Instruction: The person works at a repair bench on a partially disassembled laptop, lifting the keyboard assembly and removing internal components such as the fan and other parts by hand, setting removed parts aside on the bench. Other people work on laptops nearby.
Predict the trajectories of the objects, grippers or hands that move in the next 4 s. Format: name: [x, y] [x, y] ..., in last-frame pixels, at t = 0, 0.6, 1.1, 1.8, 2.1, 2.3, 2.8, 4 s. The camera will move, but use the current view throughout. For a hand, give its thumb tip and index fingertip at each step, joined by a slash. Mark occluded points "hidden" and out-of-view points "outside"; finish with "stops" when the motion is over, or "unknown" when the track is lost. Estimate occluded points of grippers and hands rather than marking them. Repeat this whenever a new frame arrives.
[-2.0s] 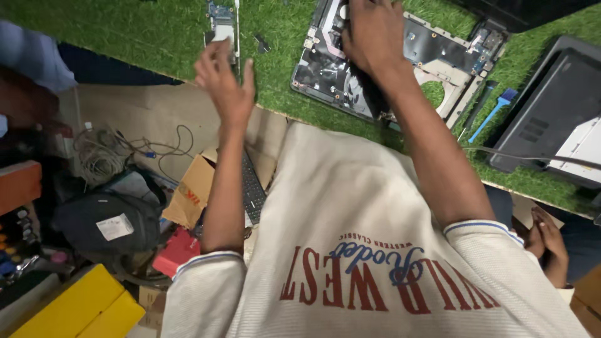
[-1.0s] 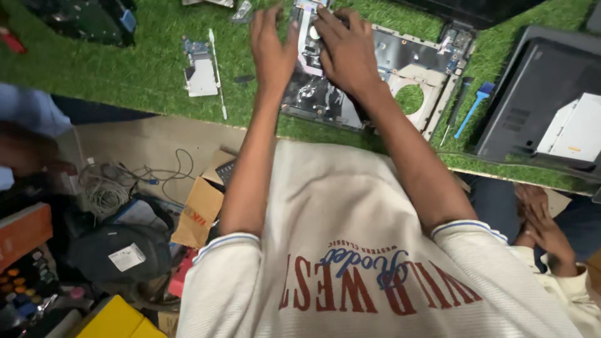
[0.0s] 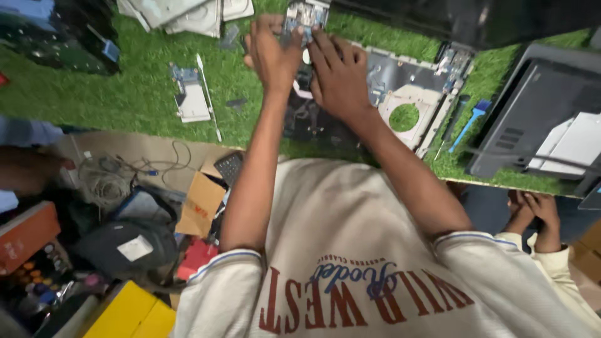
left hand: [299, 33]/[281, 24] [295, 27]/[278, 19] [292, 21]/[280, 15] [304, 24]/[277, 17] [304, 26]/[277, 20] [305, 25]/[276, 20] [304, 21]/[274, 21] [271, 12]/[259, 7]
right hand: [316, 76]/[311, 41] [319, 70]/[310, 33] [319, 69]/[312, 31] [313, 68]/[311, 36] [311, 65]/[313, 31] [311, 65]/[313, 32] [305, 71]/[312, 42] [301, 74]/[304, 41]

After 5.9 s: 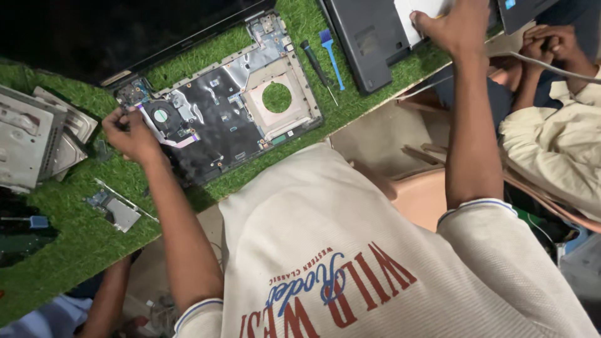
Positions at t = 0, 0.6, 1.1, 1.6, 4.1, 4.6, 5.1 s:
silver optical drive: [421, 13] [472, 3] outside stops
dark gray laptop bottom cover: [394, 28] [394, 28] [414, 18] [415, 5] [413, 20] stops
black laptop panel with blue sticker: [526, 11] [526, 11] [526, 11] [526, 11] hidden hidden outside
left hand: [131, 103]/[121, 106] [133, 99]/[120, 101] [133, 96]/[122, 99] [140, 94]/[128, 95] [121, 104]/[113, 108] [125, 105]/[116, 107] [126, 103]/[117, 105]
right hand: [416, 17]/outside [462, 3]/[481, 1] [362, 59]/[394, 12] [390, 51]/[402, 22] unknown

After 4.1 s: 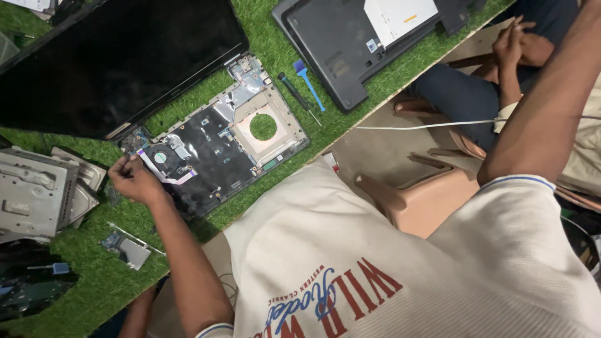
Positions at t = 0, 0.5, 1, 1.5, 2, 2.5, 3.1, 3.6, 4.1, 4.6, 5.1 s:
black screwdriver with blue band: [298, 96] [298, 96] [298, 96] [298, 96] [298, 96] [298, 96] [298, 96] [294, 93] [293, 91] [288, 86] [271, 31]
left hand: [130, 152]/[123, 156] [133, 152]/[125, 155] [134, 150]/[126, 153] [139, 149]/[129, 150] [144, 145]/[130, 148] [141, 148]/[128, 145] [142, 145]/[130, 144] [142, 149]/[133, 146] [151, 164]/[140, 160] [152, 175]/[141, 171] [154, 171]/[144, 168]

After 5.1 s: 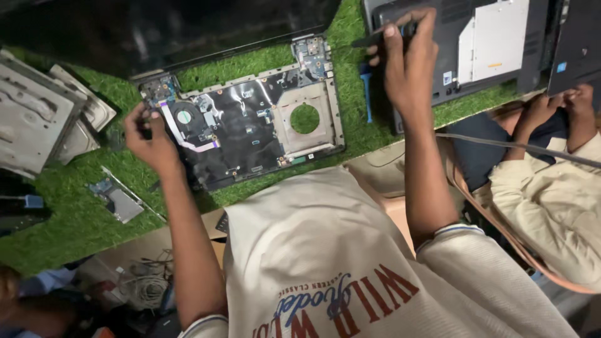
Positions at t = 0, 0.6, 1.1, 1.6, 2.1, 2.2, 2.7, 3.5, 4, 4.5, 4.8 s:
black screwdriver with blue band: [376, 38] [357, 34] [385, 36] [354, 45] [306, 172] [305, 174] [309, 182] [288, 165] [277, 173] [278, 158] [277, 160]
left hand: [156, 113]/[145, 105] [159, 113]/[147, 104] [159, 112]/[147, 103] [163, 109]/[151, 100] [286, 148]/[282, 134] [282, 149]/[278, 138] [278, 155]/[272, 151] [236, 156]/[237, 154] [237, 154]/[237, 150] [243, 150]/[240, 144] [243, 145]/[243, 140]
right hand: [390, 28]/[399, 24] [381, 21]/[387, 20] [379, 31]/[380, 28] [353, 40]/[360, 38] [292, 137]/[293, 138] [289, 139]/[290, 141] [290, 147]/[285, 150] [325, 128]/[350, 119] [311, 139]/[334, 130] [315, 117]/[335, 108] [312, 120]/[333, 111]

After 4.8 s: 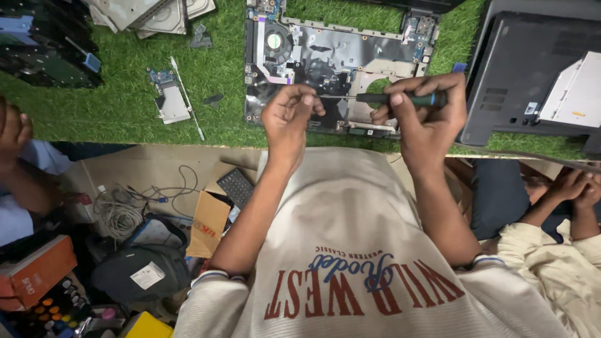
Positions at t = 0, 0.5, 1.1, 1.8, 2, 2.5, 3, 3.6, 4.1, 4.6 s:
black screwdriver with blue band: [381, 99] [381, 56] outside outside outside outside outside outside outside outside
left hand: [311, 96]/[313, 91] [303, 82]/[295, 60] [322, 53]/[291, 18] [325, 58]/[295, 18] [327, 58]/[295, 18] [327, 57]/[295, 18] [311, 42]/[289, 14] [296, 15]/outside [291, 18]/[289, 11] [297, 34]/[277, 7]
right hand: [399, 91]/[425, 90] [399, 42]/[422, 40] outside outside outside outside outside outside outside outside

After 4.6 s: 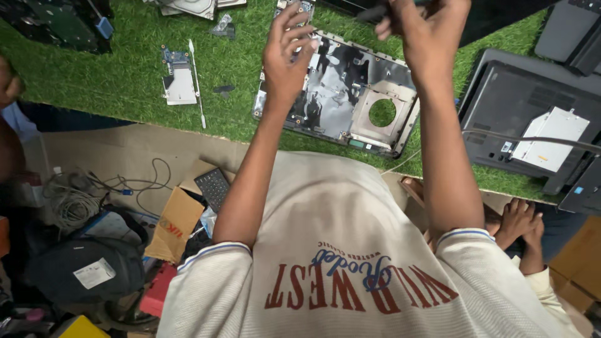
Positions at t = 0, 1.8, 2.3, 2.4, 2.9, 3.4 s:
black screwdriver with blue band: [377, 11] hidden hidden hidden hidden outside
left hand: [313, 45]/[300, 16] [315, 64]/[302, 29] [316, 61]/[302, 28] [316, 62]/[302, 29] [306, 46]/[293, 18] [312, 28]/[311, 11]

